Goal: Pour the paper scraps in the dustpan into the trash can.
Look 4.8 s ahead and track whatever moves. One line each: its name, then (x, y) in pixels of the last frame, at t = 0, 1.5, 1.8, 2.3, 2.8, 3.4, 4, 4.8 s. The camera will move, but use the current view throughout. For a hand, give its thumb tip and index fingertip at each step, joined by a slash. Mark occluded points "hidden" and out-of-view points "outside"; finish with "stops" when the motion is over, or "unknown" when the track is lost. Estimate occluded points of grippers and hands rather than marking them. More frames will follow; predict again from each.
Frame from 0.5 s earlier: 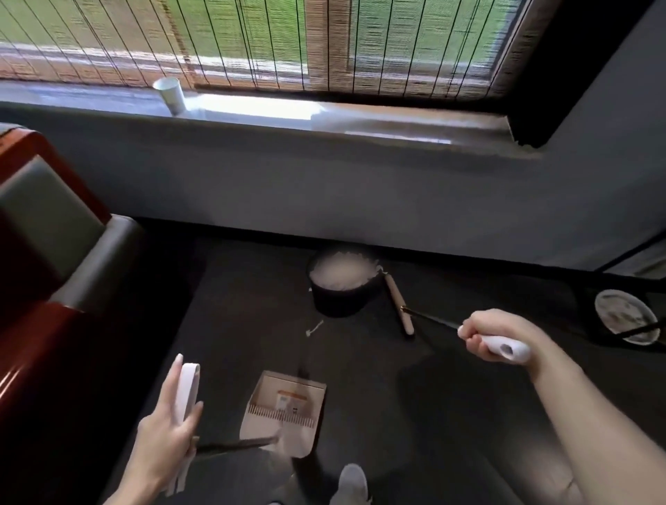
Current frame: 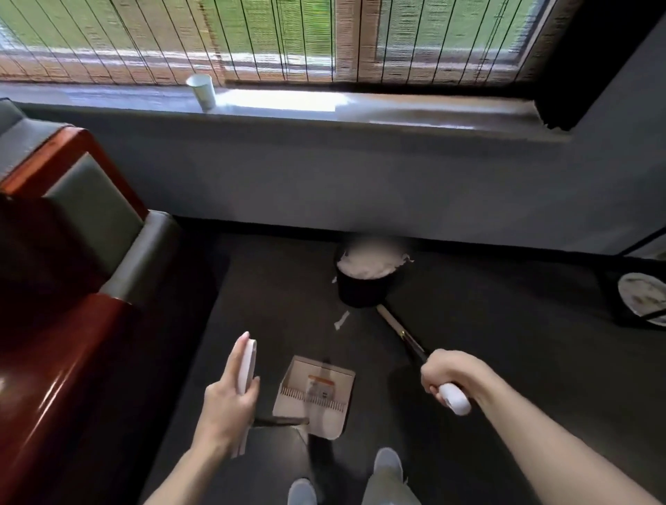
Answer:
beige long-handled dustpan: (313, 399) (231, 312) (211, 331) (185, 330) (185, 263) (345, 299) (369, 298) (369, 311)
broom with white grip: (418, 351) (279, 311) (275, 336) (299, 377) (345, 498) outside outside outside
left hand: (258, 377)/(248, 331) (196, 281)/(196, 243) (186, 289)/(186, 250) (155, 310)/(157, 266) (184, 305)/(199, 271) (358, 436)/(412, 404) (377, 434)/(415, 403) (308, 476)/(339, 442)
right hand: (434, 386)/(430, 391) (295, 336)/(293, 340) (296, 364)/(291, 355) (324, 414)/(319, 403) outside outside outside outside

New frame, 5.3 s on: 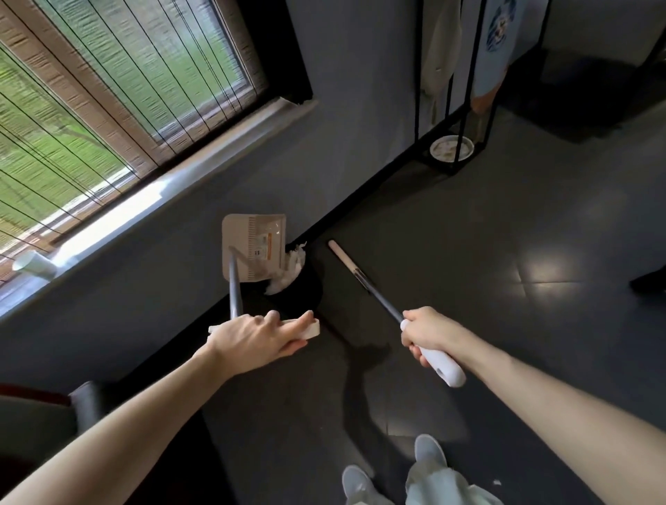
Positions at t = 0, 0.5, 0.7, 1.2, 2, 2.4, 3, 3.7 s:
beige long-handled dustpan: (252, 248) (253, 256) (225, 250) (215, 320) (226, 275) (243, 217) (291, 147) (259, 154)
broom with white grip: (388, 306) (384, 314) (384, 310) (375, 288) (305, 173) (331, 150) (326, 99) (278, 134)
left hand: (304, 332)/(305, 307) (293, 334)/(295, 312) (246, 325)/(251, 296) (98, 378)/(99, 341) (157, 270)/(163, 254) (232, 195)/(243, 188) (287, 111)/(295, 111) (258, 141)/(270, 132)
right hand: (409, 341)/(398, 320) (403, 346)/(392, 329) (399, 339)/(389, 326) (391, 320)/(386, 297) (289, 101)/(300, 118) (318, 92)/(328, 81) (323, 70)/(326, 23) (270, 122)/(270, 102)

